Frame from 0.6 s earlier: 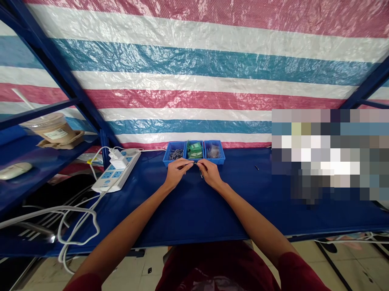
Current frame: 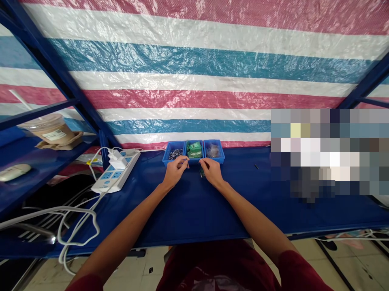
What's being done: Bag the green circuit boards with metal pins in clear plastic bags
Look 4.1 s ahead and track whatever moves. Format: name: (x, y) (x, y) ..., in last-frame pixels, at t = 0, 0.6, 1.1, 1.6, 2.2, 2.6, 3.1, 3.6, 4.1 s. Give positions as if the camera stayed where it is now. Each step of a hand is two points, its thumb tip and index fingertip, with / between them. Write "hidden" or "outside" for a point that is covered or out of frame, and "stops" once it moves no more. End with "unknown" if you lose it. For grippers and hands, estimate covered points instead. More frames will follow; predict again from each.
left hand: (188, 161)/(190, 160) (189, 162)/(190, 158) (191, 163)/(192, 160) (193, 163)/(193, 162) (191, 162)/(192, 158) (193, 163)/(192, 156) (188, 159)/(191, 156) (190, 160)/(190, 162) (177, 155)/(178, 152)
right hand: (201, 161)/(198, 165) (194, 168)/(193, 168) (198, 164)/(196, 166) (198, 162)/(197, 166) (201, 160)/(198, 164) (194, 168)/(193, 166) (198, 162)/(196, 166) (197, 163)/(195, 167) (201, 161)/(198, 165)

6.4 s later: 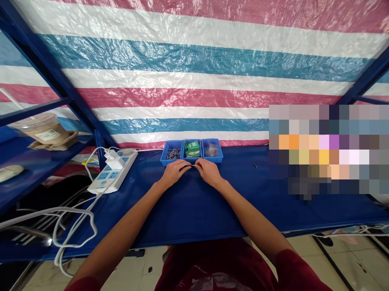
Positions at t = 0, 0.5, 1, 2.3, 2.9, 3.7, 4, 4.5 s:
left hand: (190, 167)/(191, 167) (189, 165)/(191, 166) (188, 164)/(189, 165) (190, 163)/(190, 162) (190, 163)/(193, 162) (191, 164)/(191, 164) (189, 162)/(187, 170) (187, 160)/(188, 159)
right hand: (195, 165)/(195, 167) (196, 163)/(194, 165) (195, 163)/(194, 164) (196, 162)/(194, 166) (200, 158)/(197, 163) (196, 161)/(195, 166) stops

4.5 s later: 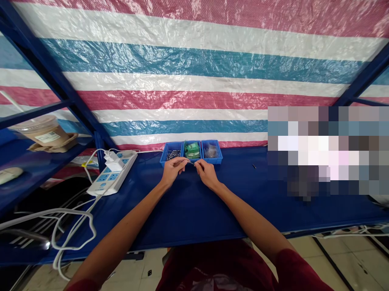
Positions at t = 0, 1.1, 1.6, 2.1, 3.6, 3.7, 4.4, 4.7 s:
left hand: (187, 161)/(188, 161) (187, 163)/(192, 160) (190, 165)/(193, 160) (182, 158)/(181, 163) (191, 167)/(190, 166) (191, 168)/(190, 167) (189, 165)/(188, 167) (189, 164)/(188, 164)

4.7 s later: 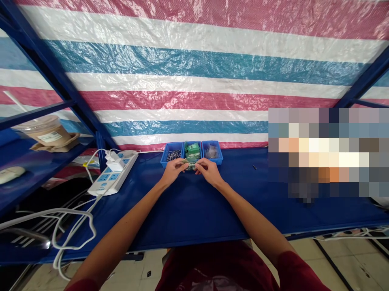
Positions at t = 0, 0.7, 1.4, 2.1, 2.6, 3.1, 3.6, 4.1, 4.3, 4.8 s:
right hand: (195, 165)/(196, 167) (194, 167)/(196, 170) (196, 167)/(192, 165) (195, 165)/(194, 163) (197, 164)/(194, 162) (200, 163)/(193, 156) (198, 162)/(195, 165) stops

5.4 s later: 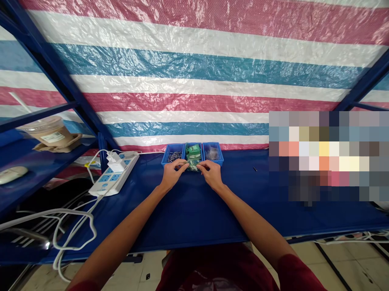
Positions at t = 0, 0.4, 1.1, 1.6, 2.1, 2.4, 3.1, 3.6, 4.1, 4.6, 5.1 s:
clear bag with green circuit board: (193, 164) (193, 164) (193, 165) (192, 165) (192, 165) (192, 164) (193, 152) stops
left hand: (188, 165)/(188, 164) (187, 164)/(186, 166) (189, 166)/(189, 161) (189, 165)/(188, 166) (190, 167)/(189, 164) (190, 166)/(189, 164) (193, 154)/(194, 149) (194, 154)/(199, 149) (194, 154)/(197, 151) (195, 153)/(197, 148) (195, 154)/(195, 150)
right hand: (197, 165)/(197, 168) (197, 164)/(199, 170) (196, 164)/(198, 171) (194, 167)/(195, 169) (195, 167)/(197, 173) (195, 167)/(195, 171) (205, 161)/(201, 164) stops

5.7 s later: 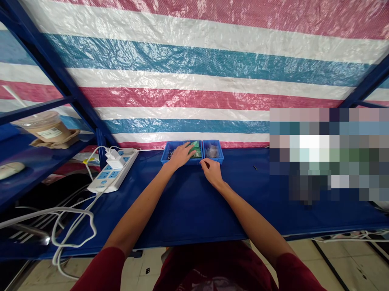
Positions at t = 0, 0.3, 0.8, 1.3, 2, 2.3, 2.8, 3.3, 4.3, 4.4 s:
empty clear plastic bag: hidden hidden hidden hidden hidden hidden (211, 153) (212, 153) (212, 144) (213, 138)
left hand: (195, 151)/(195, 146) (198, 154)/(197, 146) (193, 164)/(195, 157) (193, 169)/(195, 157) (192, 167)/(195, 157) (192, 168)/(194, 157) (188, 167)/(193, 159) (189, 167)/(193, 163) (186, 164)/(191, 161) (184, 162)/(189, 160)
right hand: (202, 160)/(199, 166) (202, 160)/(200, 166) (206, 159)/(202, 161) (206, 153)/(206, 143) (206, 151)/(207, 144) (211, 158)/(210, 152) (215, 158)/(209, 154) (212, 158)/(208, 153) (211, 146)/(212, 143) (213, 142)/(213, 139)

